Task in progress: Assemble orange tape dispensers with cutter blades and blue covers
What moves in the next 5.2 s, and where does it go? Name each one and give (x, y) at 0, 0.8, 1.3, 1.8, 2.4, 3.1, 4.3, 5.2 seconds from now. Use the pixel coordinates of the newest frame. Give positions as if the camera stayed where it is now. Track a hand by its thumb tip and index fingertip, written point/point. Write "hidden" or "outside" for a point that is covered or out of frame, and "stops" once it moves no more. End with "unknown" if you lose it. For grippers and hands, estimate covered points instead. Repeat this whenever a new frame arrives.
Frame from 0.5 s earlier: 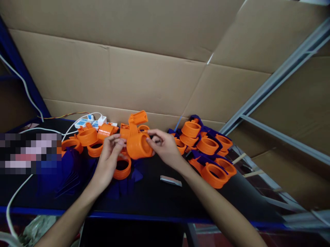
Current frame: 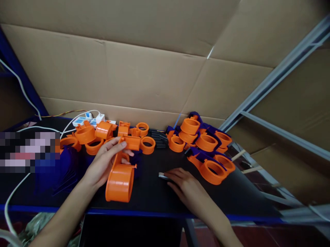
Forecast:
orange tape dispenser body: (122, 174) (138, 198) (140, 207) (139, 199) (143, 194) (143, 190) (119, 182) (136, 186)
serrated metal cutter blade: hidden (173, 168) (156, 166) (149, 156) (147, 152) (144, 149) hidden (140, 149)
black roller: hidden hidden hidden hidden hidden (144, 153) (127, 143) (140, 154)
small blue end cap: hidden hidden hidden hidden hidden hidden (151, 169) (151, 159)
left hand: (129, 143)/(128, 142) (153, 169)/(152, 160) (158, 176)/(157, 166) (149, 160)/(149, 156) (148, 157)/(145, 154) (148, 158)/(146, 150) (123, 139)/(133, 140) (145, 155)/(141, 149)
right hand: (169, 180)/(163, 174) (174, 170)/(173, 171) (160, 169)/(161, 170) (163, 148)/(159, 142) (165, 149)/(161, 144) (151, 155)/(147, 152) (150, 173)/(147, 169) (152, 153)/(149, 146)

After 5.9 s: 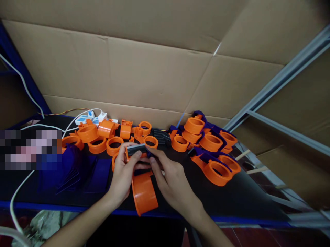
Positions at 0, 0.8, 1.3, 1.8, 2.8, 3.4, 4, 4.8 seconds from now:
orange tape dispenser body: (144, 188) (136, 199) (141, 201) (137, 206) (144, 211) (145, 214) (168, 219) (152, 186)
serrated metal cutter blade: (136, 146) (142, 148) (143, 150) (147, 153) (148, 158) (148, 163) (158, 162) (143, 159)
black roller: (137, 151) (144, 153) (144, 155) (147, 159) (148, 164) (148, 169) (159, 168) (148, 161)
small blue end cap: (150, 155) (161, 165) (161, 161) (157, 165) (159, 172) (160, 179) (174, 174) (157, 156)
left hand: (144, 151)/(136, 146) (144, 152)/(149, 154) (148, 155)/(147, 151) (150, 159)/(149, 153) (155, 169)/(151, 158) (155, 174)/(149, 162) (150, 173)/(163, 152) (152, 181)/(147, 147)
right hand: (152, 160)/(146, 148) (155, 173)/(152, 150) (158, 167)/(156, 146) (157, 172)/(155, 152) (163, 173)/(158, 157) (166, 178)/(157, 162) (170, 178)/(169, 154) (156, 189)/(151, 174)

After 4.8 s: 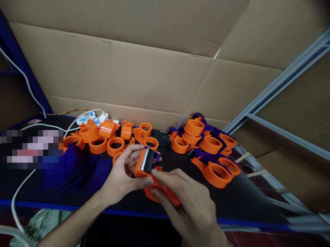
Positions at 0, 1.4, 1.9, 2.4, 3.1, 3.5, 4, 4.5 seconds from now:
orange tape dispenser body: (153, 186) (95, 159) (98, 157) (125, 162) (148, 178) (148, 178) (148, 175) (146, 179)
serrated metal cutter blade: (144, 159) hidden hidden hidden (127, 148) (129, 148) (128, 147) (129, 150)
small blue end cap: (157, 156) (61, 125) (63, 125) (103, 140) (132, 160) (134, 161) (133, 159) (135, 165)
blue plastic cover: hidden hidden (97, 197) (173, 169) (160, 165) (158, 164) stops
left hand: (152, 181)/(148, 148) (52, 118)/(90, 115) (56, 120)/(89, 117) (109, 137)/(115, 128) (136, 160)/(133, 142) (139, 160)/(133, 142) (141, 162)/(132, 141) (143, 172)/(132, 142)
right hand: (156, 189)/(152, 174) (102, 197)/(96, 187) (92, 220)/(87, 217) (188, 168)/(193, 159) (172, 162)/(173, 158) (172, 163)/(174, 159) (169, 162)/(171, 159) (165, 162)/(166, 162)

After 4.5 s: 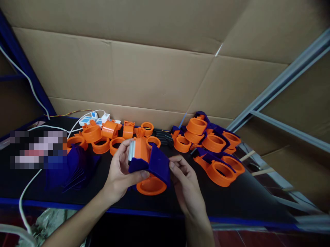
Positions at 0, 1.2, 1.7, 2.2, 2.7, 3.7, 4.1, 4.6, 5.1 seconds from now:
orange tape dispenser body: hidden hidden hidden (158, 189) (159, 186) (201, 171) (197, 171) (206, 167) (206, 167)
orange tape dispenser body: (153, 141) (153, 141) (153, 141) (153, 141) (153, 141) (153, 141) (153, 141) (151, 140) (141, 161)
serrated metal cutter blade: (132, 150) (136, 149) (139, 165) (146, 183) (139, 153) hidden hidden hidden hidden
small blue end cap: (138, 165) (142, 162) (143, 186) (148, 210) (144, 167) hidden hidden hidden hidden
blue plastic cover: (159, 165) (164, 170) (166, 182) (167, 192) (166, 176) hidden hidden hidden hidden
left hand: (146, 172)/(134, 142) (147, 164)/(141, 145) (160, 194)/(145, 149) (163, 223)/(159, 165) (156, 173)/(146, 148) (144, 154)/(152, 152) (138, 149)/(145, 148) (131, 142)/(137, 140) (131, 139)/(134, 135)
right hand: (168, 161)/(168, 161) (159, 175)/(158, 154) (167, 178)/(164, 163) (168, 180)/(169, 177) (165, 186)/(164, 164) (207, 161)/(205, 158) (199, 159)/(195, 150) (156, 146)/(155, 147) (159, 175)/(153, 167)

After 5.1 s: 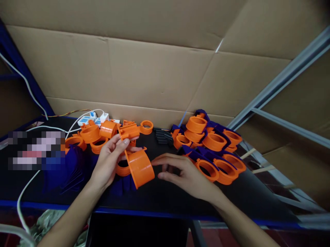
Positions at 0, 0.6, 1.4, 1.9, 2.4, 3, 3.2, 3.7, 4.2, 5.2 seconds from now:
orange tape dispenser body: (138, 162) (127, 177) (132, 182) (133, 185) hidden hidden hidden hidden hidden hidden
serrated metal cutter blade: hidden hidden hidden hidden hidden (168, 173) (168, 174) (167, 173) (158, 154) (145, 142)
left hand: (130, 139)/(133, 134) (134, 144)/(133, 149) (142, 152)/(141, 156) (144, 154)/(143, 155) (147, 157)/(149, 155) (147, 157)/(149, 154) (147, 157)/(150, 154) (148, 157)/(150, 152) (152, 165)/(153, 156) (145, 151)/(145, 148)
right hand: (158, 175)/(152, 167) (173, 176)/(171, 178) (171, 172)/(174, 172) (172, 177)/(173, 175) (168, 177)/(174, 175) (174, 180)/(172, 173) (178, 177)/(171, 175) (178, 170)/(179, 171) (164, 154)/(162, 155) (172, 143)/(171, 142)

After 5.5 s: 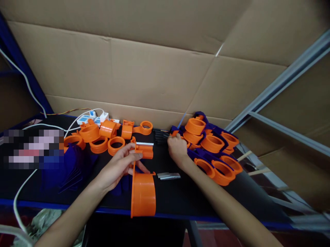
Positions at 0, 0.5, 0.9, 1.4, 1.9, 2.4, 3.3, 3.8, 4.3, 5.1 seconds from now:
orange tape dispenser body: (143, 188) (151, 187) (151, 192) (118, 176) (107, 172) (108, 175) (149, 190) (138, 194) (134, 199) (143, 200)
serrated metal cutter blade: (145, 144) (144, 145) (147, 147) (118, 133) (111, 128) (115, 130) (143, 147) (141, 146) (141, 146) (144, 152)
black roller: hidden hidden (148, 152) (120, 137) (113, 133) (116, 135) (144, 152) (143, 151) (143, 152) (144, 158)
small blue end cap: hidden hidden hidden hidden (145, 172) (146, 167) (154, 158) (150, 155) (151, 156) (154, 165)
left hand: (145, 152)/(143, 149) (148, 156)/(143, 150) (151, 159)/(152, 151) (119, 137)/(122, 143) (109, 131)/(112, 141) (114, 132)/(119, 140) (147, 151)/(147, 144) (144, 148)/(144, 147) (144, 149)/(145, 150) (150, 161)/(149, 155)
right hand: (173, 141)/(170, 141) (163, 152)/(159, 145) (157, 155)/(158, 153) (149, 158)/(142, 155) (145, 178)/(146, 174) (146, 172)/(141, 163) (154, 146)/(155, 145) (154, 163)/(151, 149) (155, 162)/(152, 146) (161, 168)/(156, 155)

